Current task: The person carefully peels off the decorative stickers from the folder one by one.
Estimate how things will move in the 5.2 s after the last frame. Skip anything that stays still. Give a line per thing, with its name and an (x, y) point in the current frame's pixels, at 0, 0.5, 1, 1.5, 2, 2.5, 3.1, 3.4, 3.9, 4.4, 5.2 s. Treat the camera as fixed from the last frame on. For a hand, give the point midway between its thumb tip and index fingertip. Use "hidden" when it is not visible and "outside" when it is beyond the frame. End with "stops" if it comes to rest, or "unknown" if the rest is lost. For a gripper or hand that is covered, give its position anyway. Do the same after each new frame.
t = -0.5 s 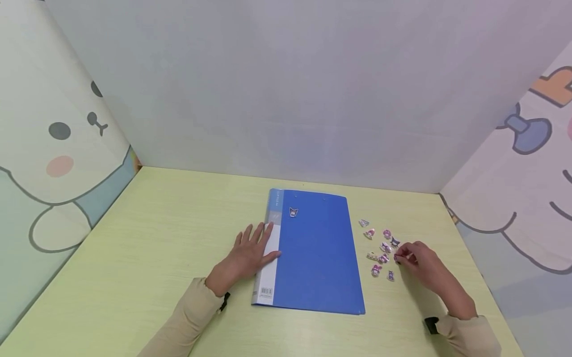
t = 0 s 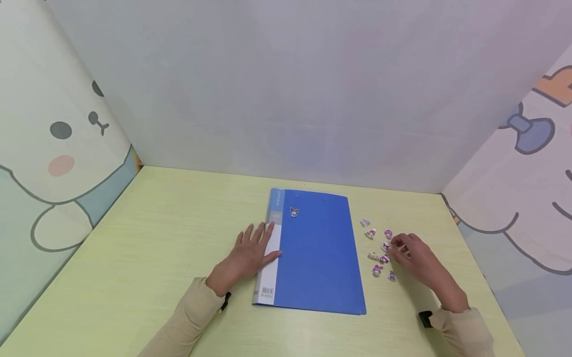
right hand: (394, 253) (385, 244) (371, 234) (357, 226) (346, 221) (334, 218) (320, 216) (314, 216) (305, 216) (298, 216) (294, 216)

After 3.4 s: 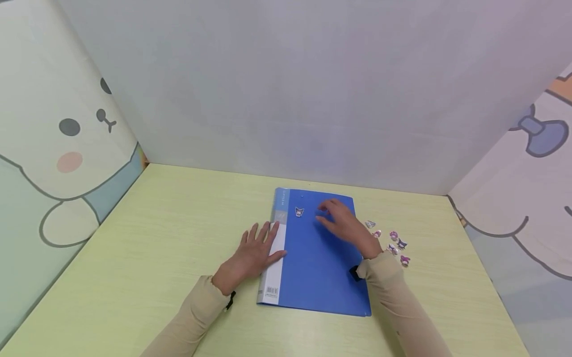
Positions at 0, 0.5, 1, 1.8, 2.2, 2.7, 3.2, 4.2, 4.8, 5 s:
purple and white cartoon sticker: (299, 212) (299, 212) (299, 212) (299, 212) (299, 212) (299, 213) (299, 213) (317, 214) (332, 215) (338, 216)
right hand: (319, 216) (310, 216) (303, 216) (299, 216) (299, 216) (300, 215) (301, 212) (320, 213) (335, 214) (342, 214)

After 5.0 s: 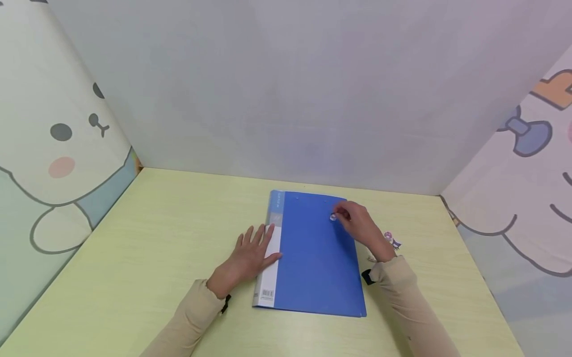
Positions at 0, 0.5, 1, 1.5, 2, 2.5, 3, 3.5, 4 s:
purple and white cartoon sticker: (333, 217) (345, 217) (357, 217) (367, 218) (374, 220) stops
right hand: (337, 216) (349, 218) (363, 218) (373, 219) (380, 220) stops

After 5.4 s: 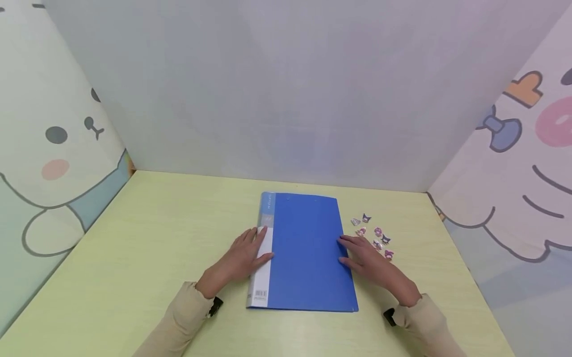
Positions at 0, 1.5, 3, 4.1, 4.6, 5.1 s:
blue plastic folder: (301, 250) (302, 248) (302, 237) (319, 235) (318, 240) (312, 246)

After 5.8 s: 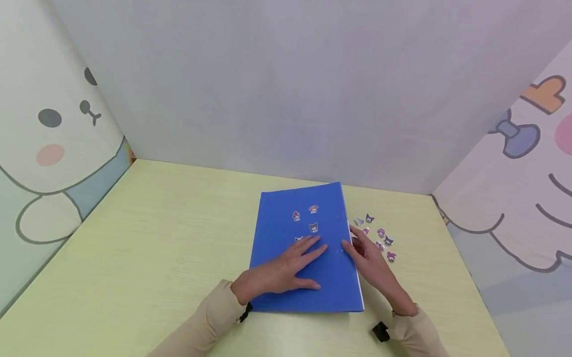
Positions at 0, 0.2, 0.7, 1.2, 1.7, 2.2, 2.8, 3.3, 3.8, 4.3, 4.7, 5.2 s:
purple pointy-eared cartoon sticker: (299, 240) (299, 240) (299, 240) (299, 240) (299, 240) (299, 240) (298, 242) (298, 243) (298, 244) (295, 243) (285, 241) (273, 239)
left hand: (324, 270) (314, 270) (301, 269) unknown
right hand: (346, 236) (346, 238) (342, 247) (335, 253) (332, 257) (332, 257) unknown

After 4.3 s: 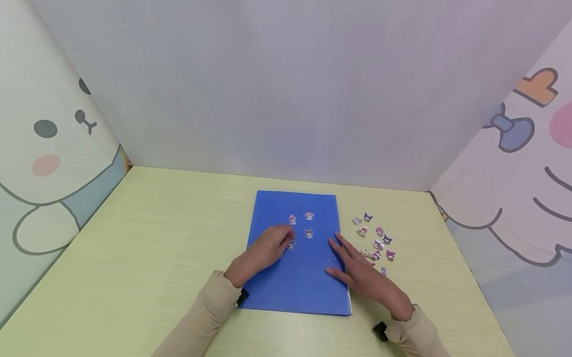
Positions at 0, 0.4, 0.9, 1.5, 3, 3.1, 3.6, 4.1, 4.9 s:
purple pointy-eared cartoon sticker: (291, 245) (281, 243) (269, 242) (252, 238) hidden hidden hidden (239, 238) (239, 238)
left hand: (292, 245) (282, 243) (270, 240) (251, 236) (242, 233) (244, 232) (265, 232) (285, 234) (309, 237)

